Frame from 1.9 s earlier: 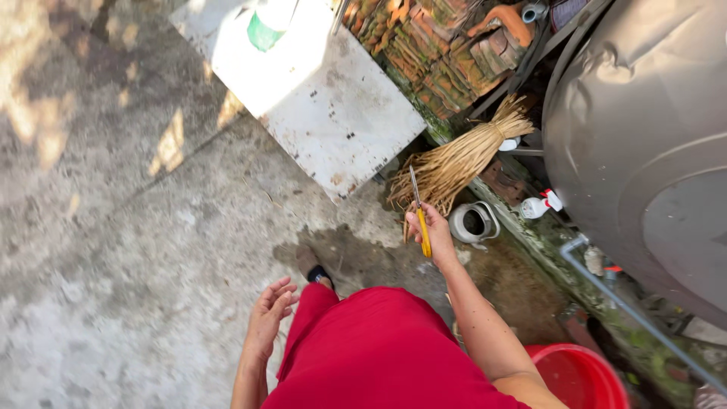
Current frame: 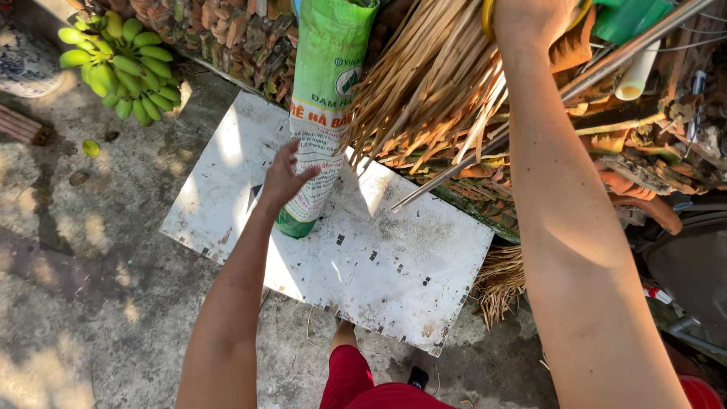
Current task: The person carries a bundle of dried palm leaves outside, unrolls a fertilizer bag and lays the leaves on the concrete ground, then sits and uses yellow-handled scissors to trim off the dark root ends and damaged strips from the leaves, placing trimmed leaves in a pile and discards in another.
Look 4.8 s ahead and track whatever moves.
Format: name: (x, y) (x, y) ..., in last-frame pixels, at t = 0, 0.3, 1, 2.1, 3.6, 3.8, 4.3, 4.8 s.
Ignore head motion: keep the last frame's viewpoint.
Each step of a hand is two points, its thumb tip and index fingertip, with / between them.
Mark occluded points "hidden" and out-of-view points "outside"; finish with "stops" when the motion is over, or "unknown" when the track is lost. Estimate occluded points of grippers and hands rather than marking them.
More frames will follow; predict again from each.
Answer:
yellow-handled scissors: hidden hidden (507, 57) (436, 387) outside outside outside outside
green and white fertilizer bag: (318, 119) (323, 120) (334, 162) (320, 241) (358, 390) outside outside outside
small tied bundle of dried leaves: hidden hidden (459, 64) (409, 365) outside outside outside outside
left hand: (321, 169)/(297, 138) (340, 74)/(283, 27) (343, 104)/(312, 72) (336, 251)/(299, 221) (345, 404)/(352, 372) outside/(392, 408) outside outside

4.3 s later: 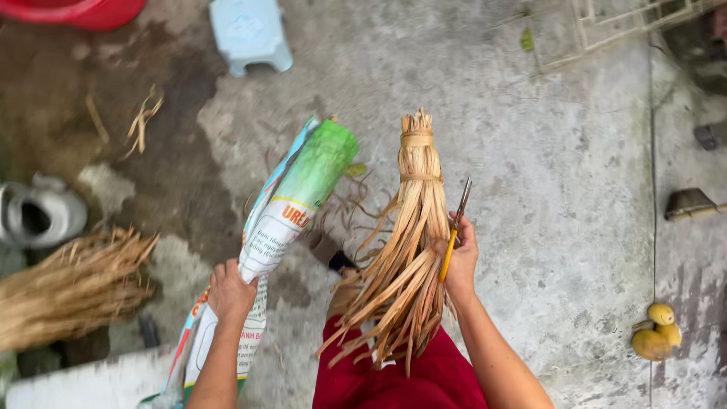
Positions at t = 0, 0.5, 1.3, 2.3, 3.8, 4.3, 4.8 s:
yellow-handled scissors: (453, 234) (490, 189) (495, 134) (510, 147) (446, 211) stops
green and white fertilizer bag: (259, 256) (353, 151) (340, 135) (307, 180) (340, 159) (360, 156) (355, 167)
small tied bundle of dried leaves: (415, 233) (451, 184) (453, 135) (455, 147) (394, 171) (394, 167) (365, 195)
left hand: (257, 279)/(238, 262) (335, 158)/(325, 143) (321, 77)/(308, 62) (418, 226)/(423, 203) (392, 185)/(391, 163) (400, 183)/(393, 162) (393, 187)/(385, 168)
right hand: (437, 241)/(453, 214) (470, 196)/(488, 178) (482, 136)/(485, 120) (502, 124)/(515, 107) (438, 180)/(434, 186) (459, 194)/(456, 193) (411, 150)/(410, 156)

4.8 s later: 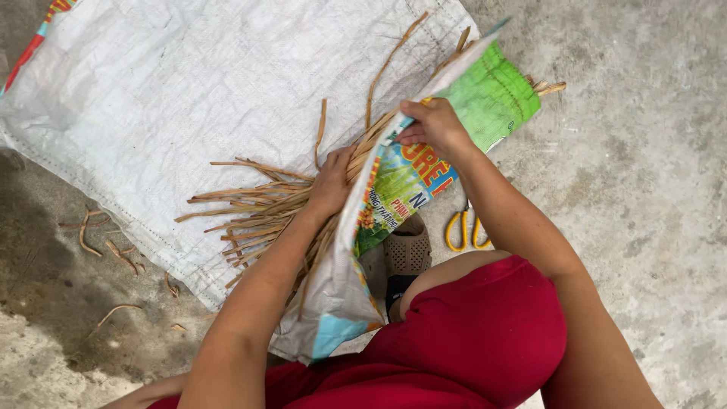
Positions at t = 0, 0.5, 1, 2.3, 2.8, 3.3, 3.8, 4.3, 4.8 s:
yellow-handled scissors: (468, 222) (468, 222) (468, 222) (468, 222) (468, 222) (468, 222) (475, 219) (443, 177) (474, 260)
green and white fertilizer bag: (290, 142) (303, 168) (312, 168) (255, 87) (173, 33) (136, 35) (199, 28) (245, 62) (280, 103)
small tied bundle of dried leaves: (318, 193) (241, 197) (244, 166) hidden hidden hidden hidden hidden hidden
left hand: (370, 179)/(354, 141) (363, 265)/(360, 195) (324, 225)/(331, 159) (218, 154)/(210, 104) (199, 83)/(128, 30) (135, 33)/outside (178, 76)/(165, 60) (238, 103)/(215, 94) (279, 131)/(295, 114)
right hand: (403, 104)/(403, 117) (366, 85)/(367, 95) (383, 166)/(372, 111) (309, 94)/(287, 19) (243, 15)/outside (477, 169)/(494, 157) (470, 192)/(488, 188) (441, 126)/(430, 126) (365, 282)/(344, 256)

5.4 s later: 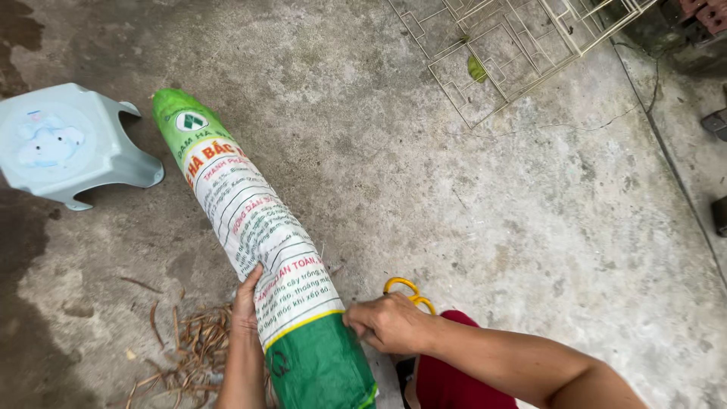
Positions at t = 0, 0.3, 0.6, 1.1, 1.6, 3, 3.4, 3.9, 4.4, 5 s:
yellow-handled scissors: (404, 300) (425, 303) (480, 361) hidden hidden hidden outside outside outside outside
green and white fertilizer bag: (267, 244) (239, 263) (230, 290) (495, 143) hidden hidden outside outside outside outside
left hand: (264, 261)/(276, 250) (257, 322)/(247, 298) outside/(248, 400) outside/(328, 377) unknown
right hand: (365, 331)/(351, 324) (371, 313)/(367, 308) (394, 378)/(394, 353) unknown

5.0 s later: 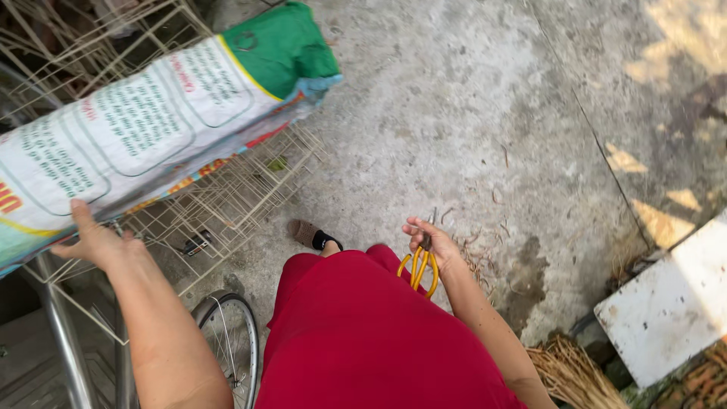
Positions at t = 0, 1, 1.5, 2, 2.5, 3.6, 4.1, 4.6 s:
yellow-handled scissors: (423, 256) (442, 336) (418, 335) outside outside outside outside outside
large bundle of dried leaves: (574, 377) (574, 377) (574, 377) (574, 377) (574, 377) (574, 377) (572, 387) (570, 398)
left hand: (76, 202)/(49, 244) (452, 305)/(457, 281) (445, 320)/(443, 320) (505, 319)/(500, 313) (524, 332)/(517, 326) (569, 374)/(566, 364) unknown
right hand: (417, 218)/(407, 218) (443, 345)/(441, 321) (410, 348)/(415, 337) outside/(472, 404) outside outside outside outside

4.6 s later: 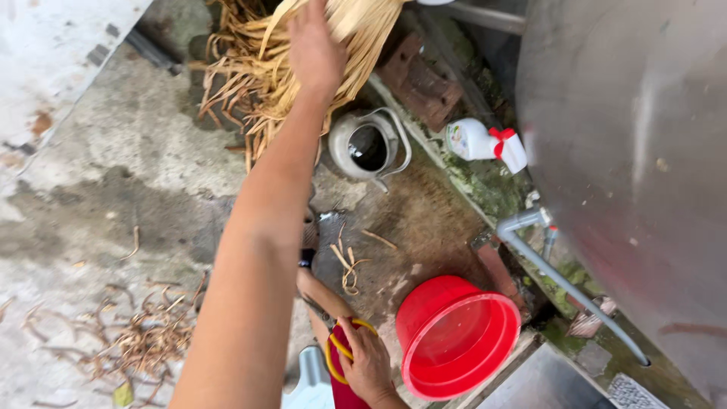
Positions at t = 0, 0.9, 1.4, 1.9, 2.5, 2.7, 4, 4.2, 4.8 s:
yellow-handled scissors: (342, 341) outside outside outside outside outside outside outside outside
large bundle of dried leaves: (324, 45) outside hidden hidden outside outside outside outside outside
light blue plastic stool: (309, 381) (309, 381) (309, 381) (309, 381) outside outside outside stops
left hand: (325, 44)/outside outside unknown
right hand: (336, 346)/(338, 304) outside/(230, 400) outside outside outside outside/(273, 405) outside/(214, 394) (215, 398)/(211, 378) outside

